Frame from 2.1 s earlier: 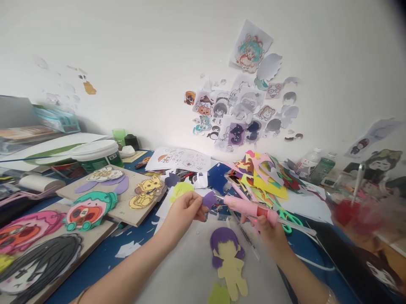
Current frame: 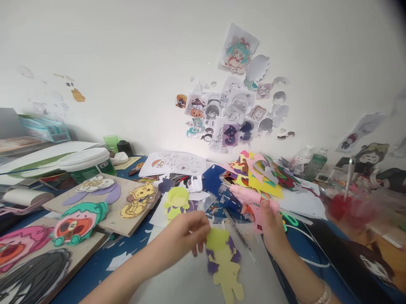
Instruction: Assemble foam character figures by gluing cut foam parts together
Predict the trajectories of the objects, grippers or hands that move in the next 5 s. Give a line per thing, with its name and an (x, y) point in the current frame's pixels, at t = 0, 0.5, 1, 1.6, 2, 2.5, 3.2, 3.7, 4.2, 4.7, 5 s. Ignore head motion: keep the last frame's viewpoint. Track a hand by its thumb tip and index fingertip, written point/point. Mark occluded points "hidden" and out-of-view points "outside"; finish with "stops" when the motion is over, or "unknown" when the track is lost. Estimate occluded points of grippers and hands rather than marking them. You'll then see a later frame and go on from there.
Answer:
pink hot glue gun: (255, 201) (243, 215) (243, 214) (249, 212) (243, 218) (245, 214) (248, 212) (247, 216) (241, 220) (244, 217) (247, 215)
lime green foam shirt piece: (217, 240) (207, 210) (207, 210) (205, 206) (205, 207) (203, 205) (207, 208) (206, 208) (207, 209) (206, 206) (206, 205)
left hand: (211, 227)/(206, 241) (202, 200)/(199, 211) (203, 200)/(200, 212) (200, 199)/(197, 210) (200, 198)/(196, 210) (199, 197)/(195, 209) (201, 200)/(200, 211) (202, 201)/(199, 212) (202, 202)/(200, 212) (199, 198)/(198, 210) (199, 197)/(198, 208)
right hand: (262, 198)/(246, 211) (248, 214)/(243, 229) (245, 214)/(245, 225) (252, 212)/(242, 221) (244, 218)/(245, 232) (245, 212)/(245, 223) (250, 209)/(250, 223) (252, 216)/(243, 229) (245, 219)/(246, 233) (246, 217)/(250, 232) (248, 215)/(251, 228)

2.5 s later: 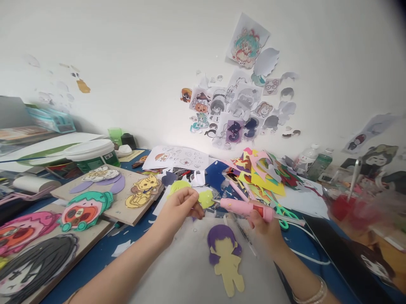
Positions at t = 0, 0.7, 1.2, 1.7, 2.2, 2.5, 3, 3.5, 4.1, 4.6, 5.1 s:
pink hot glue gun: (247, 209) (251, 208) (251, 211) (244, 214) (248, 212) (250, 210) (243, 198) (249, 202) stops
purple-haired foam doll: (225, 256) (225, 256) (225, 256) (225, 256) (225, 256) (225, 256) (225, 256) (225, 256) (225, 256) (229, 266) (229, 266)
lime green foam shirt piece: (206, 199) (210, 202) (209, 202) (209, 203) (208, 200) (208, 199) (216, 207) (236, 241) (235, 243) (252, 207) (250, 203)
left hand: (203, 190)/(198, 202) (205, 194)/(203, 204) (205, 194)/(201, 205) (205, 195)/(202, 205) (202, 192)/(201, 203) (203, 191)/(201, 202) (209, 196)/(207, 208) (228, 224)/(222, 236) (225, 216)/(224, 235) (218, 248)/(222, 235) (220, 265)/(227, 236)
right hand: (248, 208)/(246, 218) (252, 205)/(252, 219) (255, 211)/(246, 224) (248, 214)/(248, 227) (249, 212)/(252, 226) (251, 210)/(253, 223) (240, 203)/(245, 205) (231, 224)/(225, 224) (238, 230)/(236, 232) (254, 204)/(252, 206) (254, 201)/(251, 203)

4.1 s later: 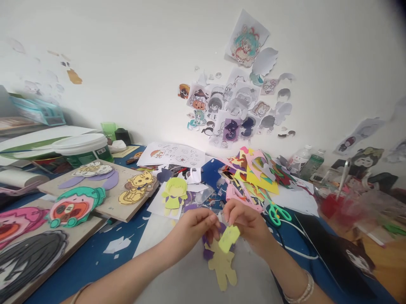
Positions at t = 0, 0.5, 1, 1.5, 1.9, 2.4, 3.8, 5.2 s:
purple-haired foam doll: (220, 258) (222, 262) (222, 262) (210, 218) (213, 220) (214, 220) (214, 213) (214, 207)
lime green foam shirt piece: (229, 239) (246, 204) (244, 200) (216, 230) (213, 233) (214, 234) (217, 227) (218, 220)
left hand: (220, 213)/(218, 232) (212, 245)/(216, 232) (214, 261)/(221, 232) (211, 205)/(207, 200) (216, 215)/(211, 200) (217, 216)/(214, 200) (218, 219)/(214, 194) (220, 219)/(208, 187)
right hand: (232, 226)/(230, 229) (249, 201)/(246, 204) (248, 198)/(246, 200) (223, 223)/(223, 222) (222, 226)/(220, 227) (221, 226)/(218, 228) (225, 214)/(220, 214) (221, 215)/(222, 217)

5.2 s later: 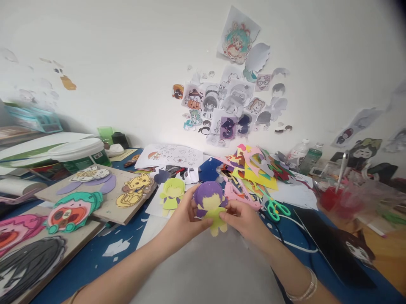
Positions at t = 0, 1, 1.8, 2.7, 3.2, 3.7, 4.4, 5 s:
pink hot glue gun: (240, 196) (240, 196) (240, 196) (232, 197) (240, 189) (241, 189) (240, 193) (237, 201)
purple-haired foam doll: (211, 206) (213, 206) (221, 248) (226, 278) stops
lime green foam shirt piece: (216, 218) (217, 218) (222, 264) (227, 297) stops
small purple foam dress piece: hidden hidden (190, 210) (192, 210) (192, 210) (194, 205) (198, 198) (217, 214)
left hand: (217, 217)/(205, 186) (209, 204)/(207, 194) (220, 254)/(221, 225) (188, 216)/(193, 214) (189, 208)/(192, 212) unknown
right hand: (219, 213)/(219, 215) (221, 213)/(224, 215) (237, 190)/(237, 203) (243, 205)/(235, 191) (242, 195)/(240, 188) (242, 195)/(241, 190) (233, 196)/(234, 197) (225, 209)/(225, 204)

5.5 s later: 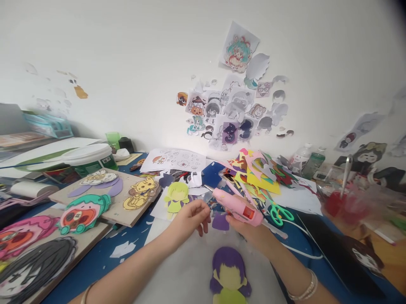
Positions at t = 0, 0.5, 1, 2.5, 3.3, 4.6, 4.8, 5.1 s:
pink hot glue gun: (239, 207) (243, 203) (237, 210) (247, 204) (241, 207) (240, 212) stops
small purple foam dress piece: (220, 222) (223, 218) (219, 225) (204, 201) stops
left hand: (212, 205)/(206, 216) (211, 215)/(205, 220) (217, 215)/(211, 223) (198, 191)/(211, 198) (199, 192)/(207, 207) (199, 191)/(208, 205) stops
right hand: (228, 215)/(225, 208) (230, 210)/(228, 203) (228, 218)/(225, 213) (244, 206)/(239, 212) (238, 207)/(242, 215) (237, 212)/(239, 223) (237, 212)/(241, 223) (235, 210)/(243, 221)

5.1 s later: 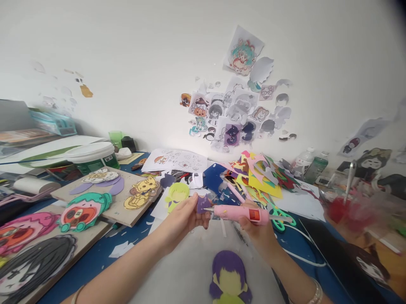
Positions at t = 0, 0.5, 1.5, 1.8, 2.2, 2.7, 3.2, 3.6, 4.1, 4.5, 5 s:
pink hot glue gun: (242, 215) (244, 213) (243, 197) (235, 209) (233, 202) stops
small purple foam dress piece: (204, 204) (203, 205) (207, 213) (210, 217) (222, 240) (224, 250) (224, 233) (222, 233) (219, 231) (219, 229) (234, 212)
left hand: (200, 192)/(212, 205) (200, 193)/(207, 212) (205, 199)/(212, 221) (206, 200)/(211, 229) (221, 217)/(221, 252) (225, 223)/(222, 264) (222, 217)/(222, 244) (220, 215)/(222, 241) (218, 211)/(218, 236) (217, 212)/(218, 234) (225, 231)/(222, 245)
right hand: (237, 213)/(245, 224) (238, 211)/(241, 218) (240, 200)/(246, 204) (234, 215)/(231, 198) (227, 221)/(220, 221) (224, 231)/(225, 237) (227, 212)/(231, 222) (236, 202)/(236, 213) (249, 194)/(250, 203) (228, 220)/(223, 219) (239, 209)/(238, 209)

